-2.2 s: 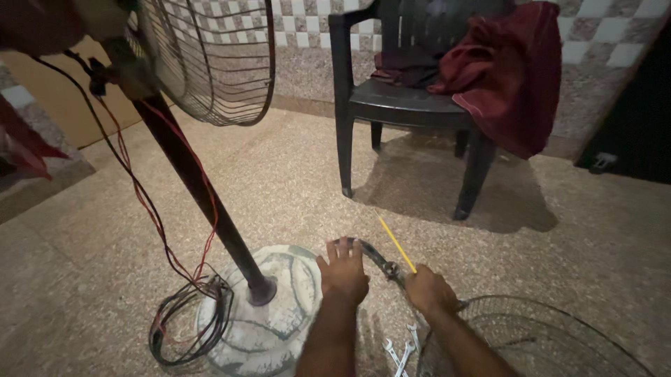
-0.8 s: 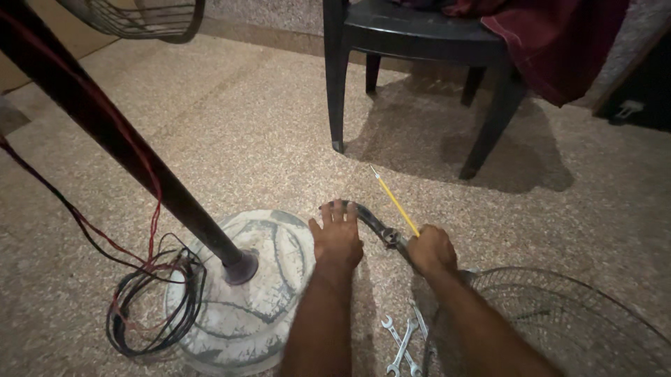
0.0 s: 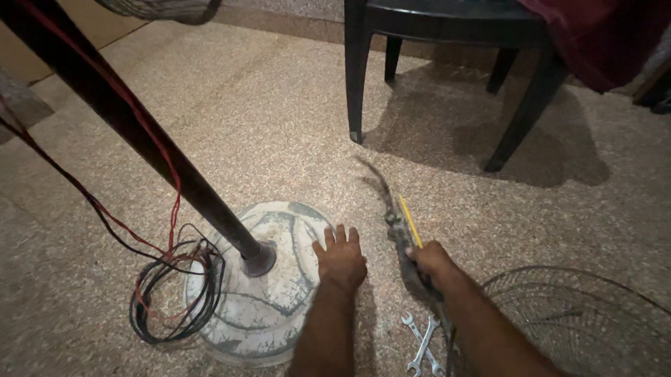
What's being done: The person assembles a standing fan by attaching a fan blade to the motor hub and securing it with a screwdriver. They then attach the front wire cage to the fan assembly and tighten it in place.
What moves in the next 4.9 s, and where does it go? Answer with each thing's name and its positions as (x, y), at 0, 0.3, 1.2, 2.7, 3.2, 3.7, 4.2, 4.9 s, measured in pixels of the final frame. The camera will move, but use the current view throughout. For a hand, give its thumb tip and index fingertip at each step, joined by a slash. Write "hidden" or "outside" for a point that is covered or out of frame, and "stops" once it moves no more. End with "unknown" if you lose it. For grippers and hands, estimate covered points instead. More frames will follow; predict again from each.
black two-winged fan blade: (397, 225) (396, 223) (418, 190) hidden hidden hidden hidden hidden
yellow screwdriver with green handle: (416, 239) (405, 243) (450, 145) outside hidden hidden hidden hidden
left hand: (363, 259)/(351, 229) (386, 217)/(384, 223) (396, 203)/(398, 193) outside unknown
right hand: (407, 250)/(412, 262) (394, 260)/(393, 265) (431, 172)/(425, 179) outside unknown

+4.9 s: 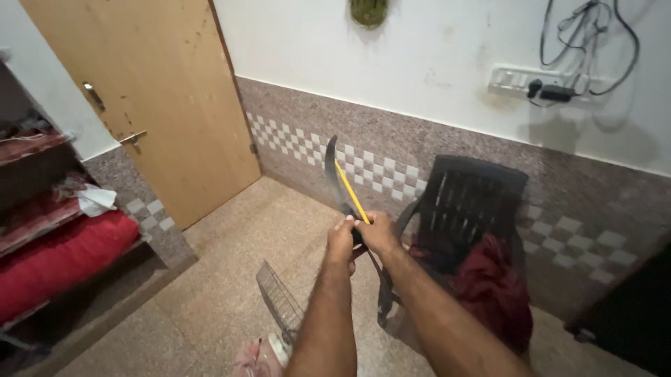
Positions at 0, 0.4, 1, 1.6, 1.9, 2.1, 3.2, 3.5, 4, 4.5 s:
black two-winged fan blade: (355, 232) (307, 189) (233, 151) (185, 145) (171, 151) (159, 157) (159, 282) (210, 253) (278, 254) (289, 254)
yellow screwdriver with green handle: (360, 208) (307, 164) (219, 132) (165, 124) (144, 132) (130, 143) (103, 276) (182, 231) (252, 244) (283, 225)
left hand: (350, 219)/(356, 218) (300, 183)/(305, 178) (234, 146)/(227, 140) (185, 144)/(179, 140) (171, 146)/(165, 144) (162, 151)/(156, 149) (159, 273)/(148, 277) (217, 251)/(204, 256) (289, 243)/(276, 247) (291, 246)/(280, 251)
right hand: (353, 220)/(355, 221) (308, 178)/(308, 177) (229, 143)/(228, 146) (182, 134)/(176, 135) (165, 141)/(158, 142) (153, 151)/(146, 155) (124, 295)/(131, 291) (193, 246)/(196, 251) (263, 252)/(260, 257) (292, 230)/(287, 234)

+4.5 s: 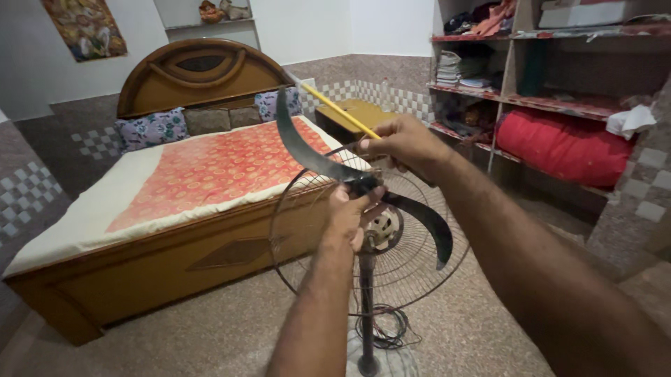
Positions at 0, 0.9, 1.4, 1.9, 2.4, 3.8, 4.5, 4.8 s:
black two-winged fan blade: (364, 186) (367, 253) (372, 264) (370, 254) (364, 256) (363, 251) (360, 246) (359, 243)
yellow screwdriver with green handle: (362, 127) (388, 229) (388, 239) (389, 233) (389, 241) (395, 249) stops
left hand: (379, 189)/(370, 176) (384, 260)/(373, 247) (385, 274)/(375, 260) (379, 262)/(371, 249) (370, 267)/(359, 252) (367, 262)/(363, 247) (366, 257)/(359, 245) (366, 249)/(358, 240)
right hand: (364, 148)/(364, 151) (382, 244)/(378, 247) (386, 260)/(383, 261) (384, 253)/(383, 250) (387, 257)/(386, 251) (393, 260)/(396, 266) (409, 253)/(407, 260) (406, 257)/(404, 264)

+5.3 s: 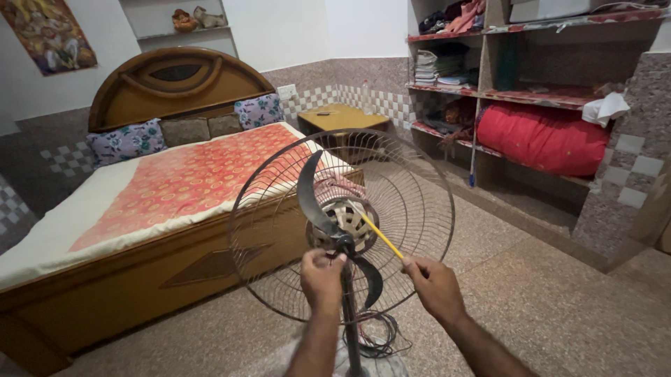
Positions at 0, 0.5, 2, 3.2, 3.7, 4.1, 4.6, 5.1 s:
black two-winged fan blade: (343, 243) (348, 232) (347, 248) (356, 253) stops
yellow screwdriver with green handle: (393, 249) (385, 248) (431, 179) (368, 159) (371, 158) stops
left hand: (342, 258)/(323, 254) (356, 234)/(365, 237) (348, 235)/(343, 239) (348, 240)/(350, 249) stops
right hand: (406, 261)/(406, 268) (411, 256)/(423, 253) (453, 153)/(504, 115) (369, 130)/(380, 79) (372, 122)/(385, 77) (372, 128)/(384, 83) (371, 130)/(384, 86) (373, 130)/(388, 88)

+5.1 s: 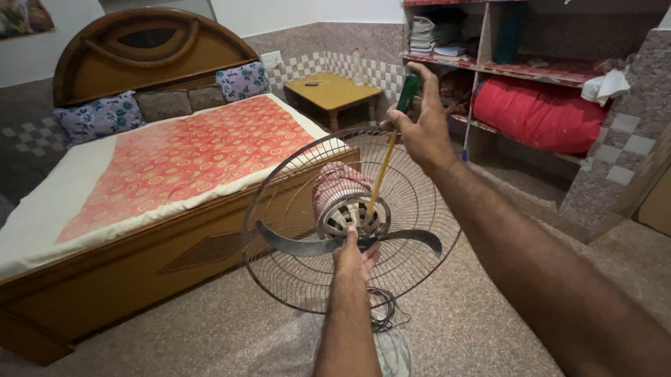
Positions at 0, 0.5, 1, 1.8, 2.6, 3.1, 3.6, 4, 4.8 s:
right hand: (392, 113)/(411, 65) (389, 114)/(404, 65) (393, 113)/(411, 64) (377, 115)/(387, 68) (387, 115)/(399, 68) (387, 114)/(401, 69) (377, 113)/(404, 71) (393, 96)/(403, 72) (395, 113)/(403, 82)

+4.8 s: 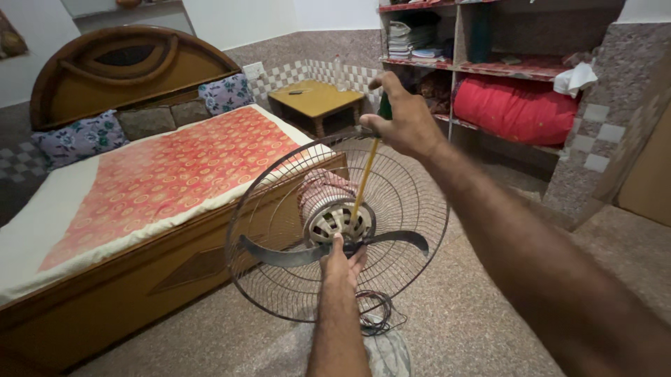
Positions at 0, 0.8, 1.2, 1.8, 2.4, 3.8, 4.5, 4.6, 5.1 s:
yellow screwdriver with green handle: (371, 159) (370, 157) (368, 158) (358, 159) (359, 158) (366, 162) (358, 162) (360, 163) (354, 169)
right hand: (369, 118)/(375, 87) (371, 109)/(378, 80) (370, 115)/(380, 78) (355, 101)/(357, 83) (360, 96)/(361, 87) (373, 154)/(395, 124) (364, 151)/(382, 116) (365, 153)/(380, 117) (362, 167)/(391, 123)

